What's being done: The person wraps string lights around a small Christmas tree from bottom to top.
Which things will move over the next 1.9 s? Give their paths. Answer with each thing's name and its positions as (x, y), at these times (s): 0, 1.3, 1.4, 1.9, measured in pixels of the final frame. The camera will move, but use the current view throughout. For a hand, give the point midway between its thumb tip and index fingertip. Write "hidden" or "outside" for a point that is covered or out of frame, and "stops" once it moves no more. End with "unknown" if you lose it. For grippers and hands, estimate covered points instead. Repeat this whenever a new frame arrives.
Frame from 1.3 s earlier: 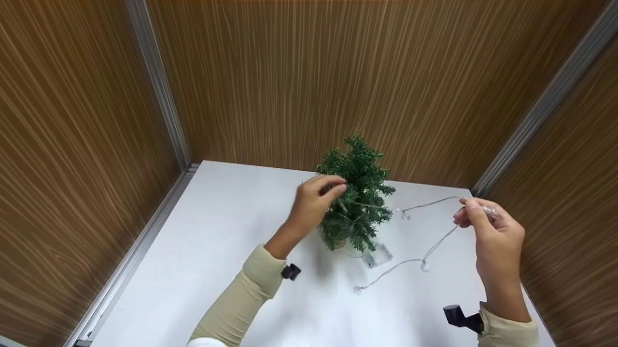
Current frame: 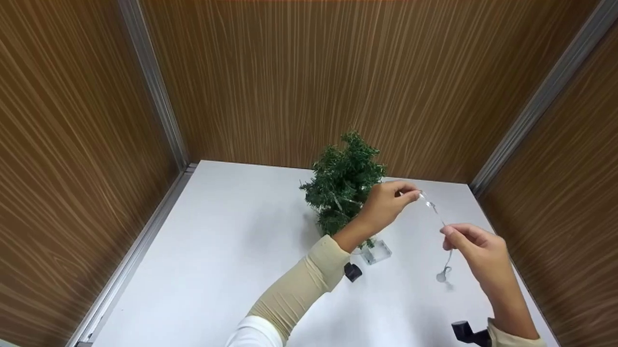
left hand: (425, 191) (422, 186) (422, 181) (441, 169)
right hand: (448, 228) (473, 186) (471, 184) (455, 180)

